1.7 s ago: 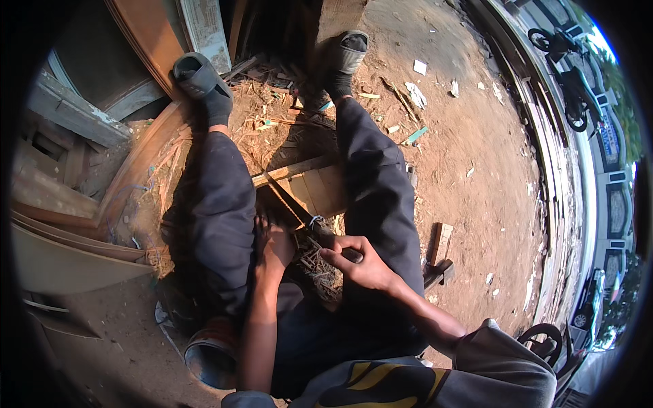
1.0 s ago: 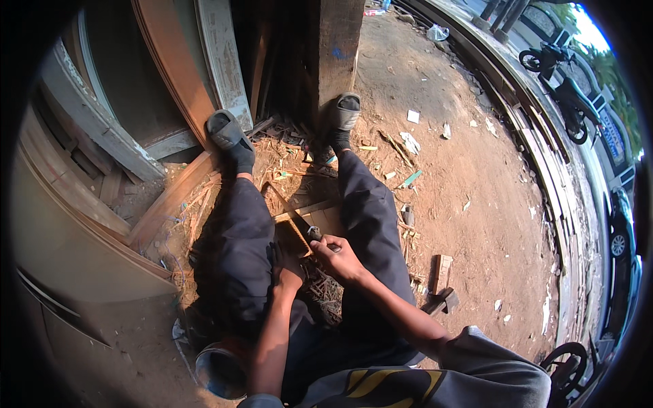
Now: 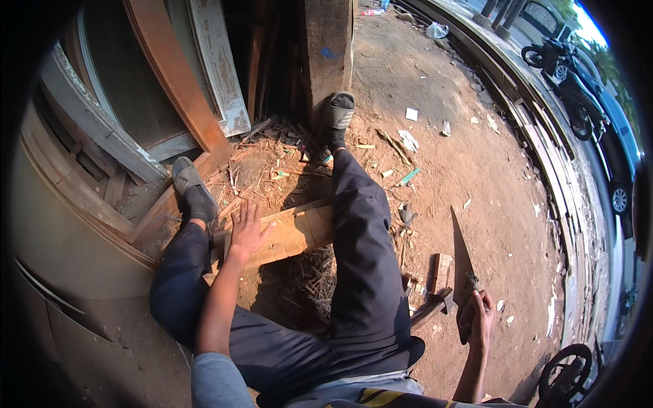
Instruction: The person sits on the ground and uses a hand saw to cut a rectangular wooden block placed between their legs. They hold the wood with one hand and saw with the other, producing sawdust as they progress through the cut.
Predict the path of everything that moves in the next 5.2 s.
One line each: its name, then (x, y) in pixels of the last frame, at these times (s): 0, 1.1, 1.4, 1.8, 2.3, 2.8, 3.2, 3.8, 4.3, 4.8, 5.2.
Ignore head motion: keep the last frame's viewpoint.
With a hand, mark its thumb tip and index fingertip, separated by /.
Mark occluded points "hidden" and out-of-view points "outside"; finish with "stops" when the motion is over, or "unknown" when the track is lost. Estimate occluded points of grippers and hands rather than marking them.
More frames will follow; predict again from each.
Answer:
hand saw with dark handle: (464, 270) (484, 253) (529, 204) (453, 112) (412, 120) (388, 126) (390, 138) (396, 144) (338, 212) (308, 266) (297, 256)
light wooden block with saw cuts: (288, 233) (288, 232) (291, 232) (291, 222) (293, 217) (300, 226) (300, 225) (299, 212) (290, 227) (293, 237) (277, 236)
left hand: (274, 224)/(257, 204) (280, 268)/(280, 234) (280, 255)/(284, 232) (274, 233)/(271, 224) (291, 224)/(283, 215) (282, 248)/(281, 231) (276, 257)/(269, 211) (287, 257)/(269, 222) (282, 267)/(263, 232) (285, 269)/(264, 236) (252, 263)/(250, 251)
right hand: (477, 293)/(476, 306) (501, 278)/(499, 288) (553, 241)/(552, 234) (501, 164)/(492, 157) (474, 164)/(470, 159) (445, 168)/(447, 188) (429, 183)/(436, 202) (428, 187)/(436, 208) (368, 267)/(380, 280) (328, 300)/(340, 310) (321, 289)/(334, 300)

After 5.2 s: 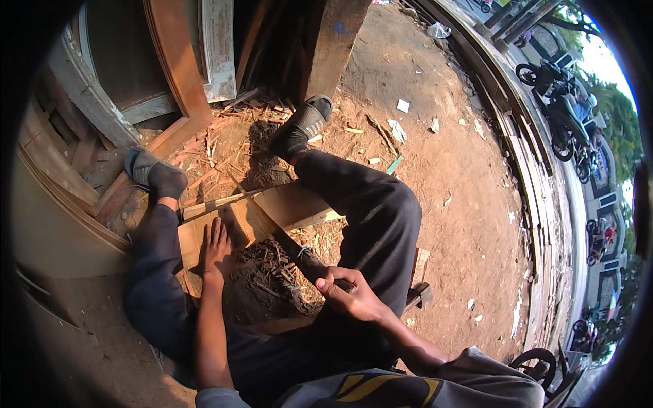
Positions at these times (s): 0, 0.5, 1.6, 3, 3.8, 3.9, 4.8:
hand saw with dark handle: (290, 244) (282, 233) (259, 215) (259, 222) (265, 227) (270, 226) (393, 213)
left hand: (227, 245)/(225, 231) (224, 244)/(223, 210) (236, 240)/(225, 213) (224, 233)/(223, 214) (221, 235)/(224, 212) (225, 236)/(226, 211) (243, 244)/(230, 209)
right hand: (316, 282)/(328, 294) (308, 272)/(318, 283) (270, 253)/(283, 259) (273, 255)/(284, 266) (288, 260)/(295, 275) (296, 262)/(302, 277) (429, 274)/(426, 287)

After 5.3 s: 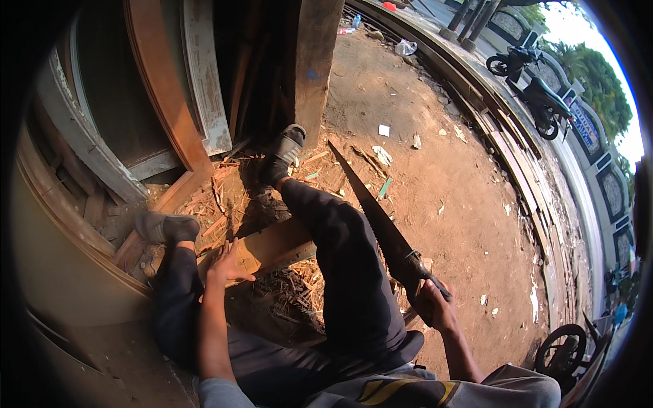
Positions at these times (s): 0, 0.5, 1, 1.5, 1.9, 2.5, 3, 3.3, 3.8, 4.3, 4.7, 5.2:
hand saw with dark handle: (393, 240) (400, 240) (387, 246) (297, 256) (290, 258) (288, 264) (291, 267) (289, 263) (280, 262) (291, 264) (293, 264) (285, 256)
left hand: (252, 282)/(234, 238) (253, 279)/(241, 243) (270, 275)/(249, 249) (256, 272)/(240, 248) (251, 274)/(248, 252) (252, 274)/(250, 259) (255, 269)/(252, 258) stops
right hand: (427, 280)/(427, 294) (431, 278)/(424, 289) (411, 286)/(411, 298) (322, 289)/(329, 300) (306, 285)/(315, 295) (308, 295)/(314, 299) (314, 297)/(320, 302) (314, 293)/(318, 298) (310, 289)/(317, 295) (322, 299)/(327, 304) (321, 299)/(323, 302) (310, 286)/(313, 291)

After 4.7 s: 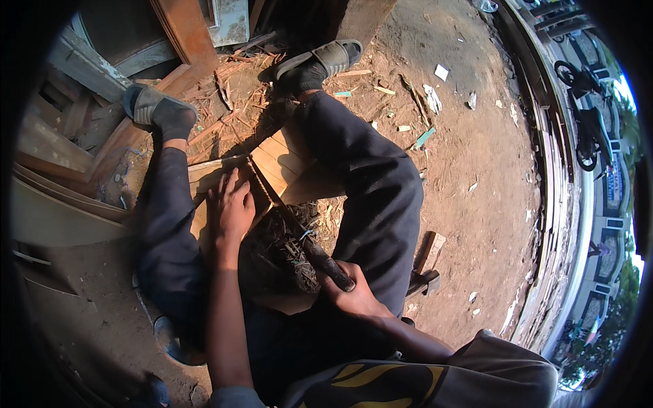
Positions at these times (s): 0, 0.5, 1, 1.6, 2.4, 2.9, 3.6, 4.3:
hand saw with dark handle: (290, 216) (281, 203) (288, 209) (286, 211) (279, 202) (287, 219) (285, 215) (276, 203)
right hand: (316, 274)/(317, 276) (306, 252)/(308, 258) (310, 256)/(315, 264) (312, 264)/(313, 267) (305, 251)/(311, 260) (307, 266)/(313, 274) (304, 267)/(309, 268) (299, 253)/(306, 261)

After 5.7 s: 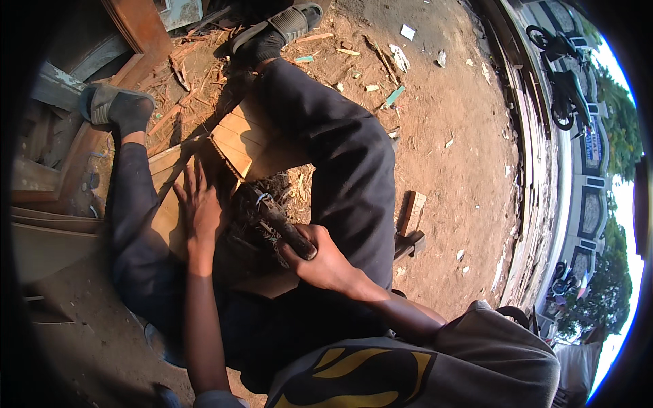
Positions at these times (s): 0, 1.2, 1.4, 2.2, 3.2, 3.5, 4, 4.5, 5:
hand saw with dark handle: (252, 194) (253, 189) (237, 165) (241, 172) (230, 170) (233, 168) (231, 162) (227, 161) (239, 193)
left hand: (213, 196)/(210, 184) (216, 196)/(209, 179) (223, 191)/(212, 164) (221, 191)/(209, 170) (231, 188)/(217, 161) (231, 188)/(218, 160) (234, 187)/(218, 158) (233, 186)/(220, 158) (213, 191)/(205, 170)
right hand: (282, 244)/(287, 247) (280, 238)/(286, 244) (263, 217)/(266, 222) (268, 224)/(271, 228) (251, 200)/(259, 184) (255, 203)/(252, 191) (240, 198)/(247, 201) (241, 199)/(253, 209) (258, 238)/(269, 242)

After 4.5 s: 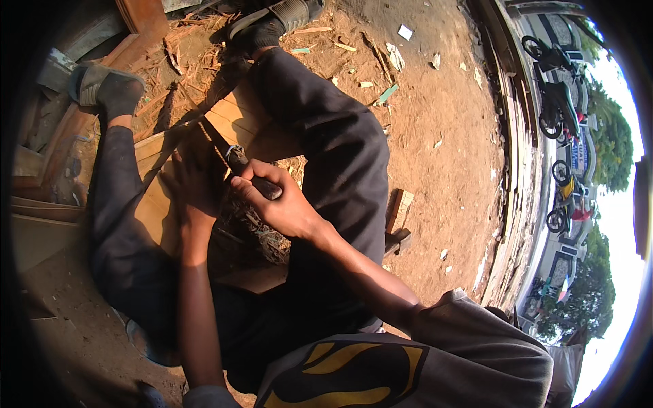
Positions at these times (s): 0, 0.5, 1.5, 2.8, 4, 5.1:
hand saw with dark handle: (225, 147) (235, 181) (247, 176) (247, 183) (250, 185) (238, 164)
left hand: (223, 175)/(213, 145) (202, 180)/(195, 158) (208, 182)/(199, 163) (207, 184)/(197, 165) (206, 181)/(197, 172) (207, 178)/(199, 159)
right hand: (237, 188)/(248, 199) (254, 231)/(264, 235) (264, 227)/(274, 233) (276, 246)/(277, 239) (281, 244)/(281, 238) (261, 222)/(263, 215)

